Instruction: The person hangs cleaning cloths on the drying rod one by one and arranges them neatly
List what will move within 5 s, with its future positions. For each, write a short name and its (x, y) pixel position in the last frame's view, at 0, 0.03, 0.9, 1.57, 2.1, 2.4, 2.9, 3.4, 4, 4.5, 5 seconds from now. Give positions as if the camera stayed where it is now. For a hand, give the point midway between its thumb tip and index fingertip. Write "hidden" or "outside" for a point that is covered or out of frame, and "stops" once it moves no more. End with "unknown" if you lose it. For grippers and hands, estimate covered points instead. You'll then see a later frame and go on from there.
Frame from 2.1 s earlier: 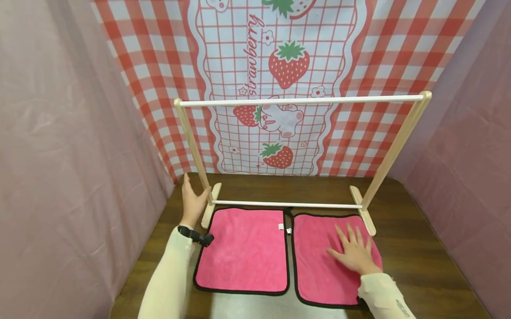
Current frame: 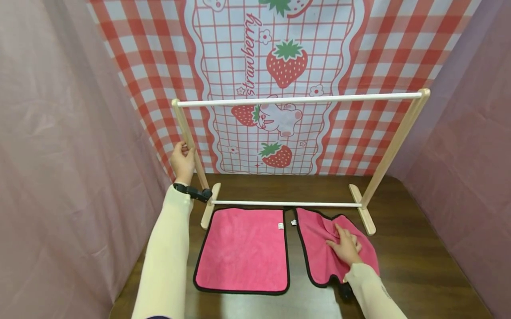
pink cleaning cloth with black trim: (334, 245) (334, 245) (334, 241) (333, 239) (330, 226) (330, 219) (331, 207) (333, 193) (337, 175) (341, 153) (347, 125)
right hand: (334, 232) (334, 232) (336, 233) (336, 224) (334, 212) (333, 207) (335, 194) (337, 181) (344, 162) (349, 138) (355, 104)

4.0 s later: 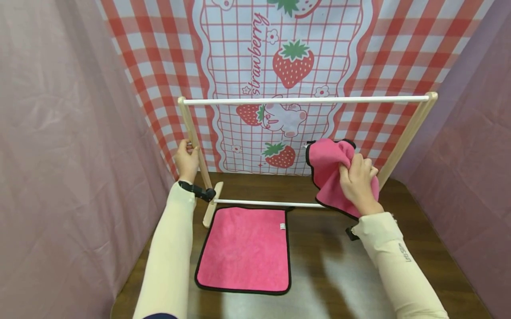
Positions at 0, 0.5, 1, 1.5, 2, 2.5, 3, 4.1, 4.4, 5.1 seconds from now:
pink cleaning cloth with black trim: (342, 176) (347, 154) (354, 126) (355, 102) (357, 86) (359, 83) (357, 104) (356, 117) stops
left hand: (201, 145) (201, 144) (201, 144) (201, 144) (201, 144) (201, 145) (201, 145) (203, 141) (217, 132) (296, 118)
right hand: (349, 163) (355, 140) (363, 106) (366, 76) (362, 61) (356, 59) (346, 79) (346, 92) stops

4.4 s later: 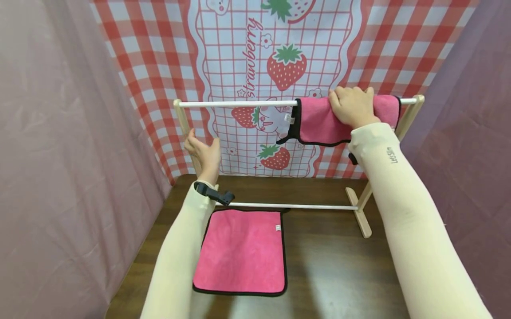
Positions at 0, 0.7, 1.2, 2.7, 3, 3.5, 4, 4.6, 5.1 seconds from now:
left hand: (212, 134) (290, 120) (305, 120) (306, 122) (306, 122) (301, 120) (296, 125) (296, 128) (292, 144)
right hand: (338, 95) (338, 95) (338, 94) (423, 100) (412, 109) (419, 106) (418, 113) (413, 119) (404, 139)

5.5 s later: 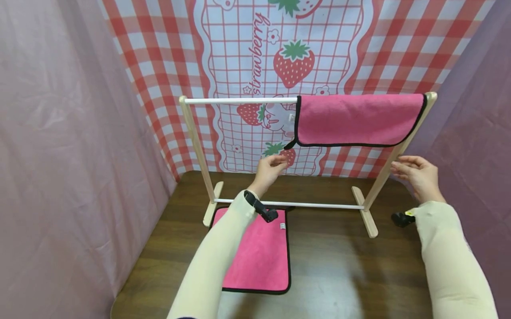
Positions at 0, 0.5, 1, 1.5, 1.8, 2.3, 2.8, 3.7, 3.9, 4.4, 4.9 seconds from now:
pink cleaning cloth with black trim: (248, 249) (248, 249) (248, 249) (248, 249) (248, 249) (248, 249) (248, 249) (250, 245) (252, 240) (256, 239) (259, 238)
left hand: (291, 161) (276, 182) (250, 192) (216, 191) (201, 177) (194, 143) (201, 127) stops
right hand: (399, 161) (373, 190) (351, 209) (317, 229) (298, 236) (273, 244) (252, 246) (249, 246) (253, 242) (261, 241) (269, 242)

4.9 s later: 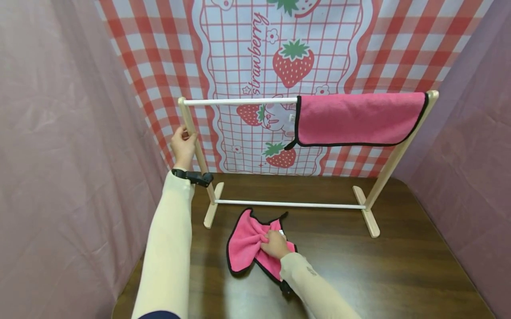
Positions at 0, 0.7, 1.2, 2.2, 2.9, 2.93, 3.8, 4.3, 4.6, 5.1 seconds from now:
pink cleaning cloth with black trim: (260, 241) (261, 240) (264, 233) (262, 204) (259, 178) (259, 177) (256, 156) (253, 138) (252, 122) (250, 102)
right hand: (270, 242) (271, 241) (273, 233) (273, 204) (269, 180) (269, 178) (267, 158) (264, 140) (264, 124) (263, 102)

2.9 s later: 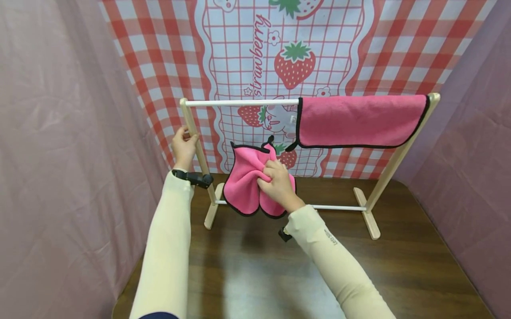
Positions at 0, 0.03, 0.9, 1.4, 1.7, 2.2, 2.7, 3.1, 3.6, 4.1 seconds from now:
pink cleaning cloth with black trim: (259, 179) (259, 178) (257, 157) (254, 139) (253, 123) (251, 103) (251, 96) (251, 103) (252, 106) (251, 115)
right hand: (270, 181) (270, 179) (268, 159) (266, 141) (266, 125) (264, 103) (261, 94) (261, 97) (264, 98) (263, 107)

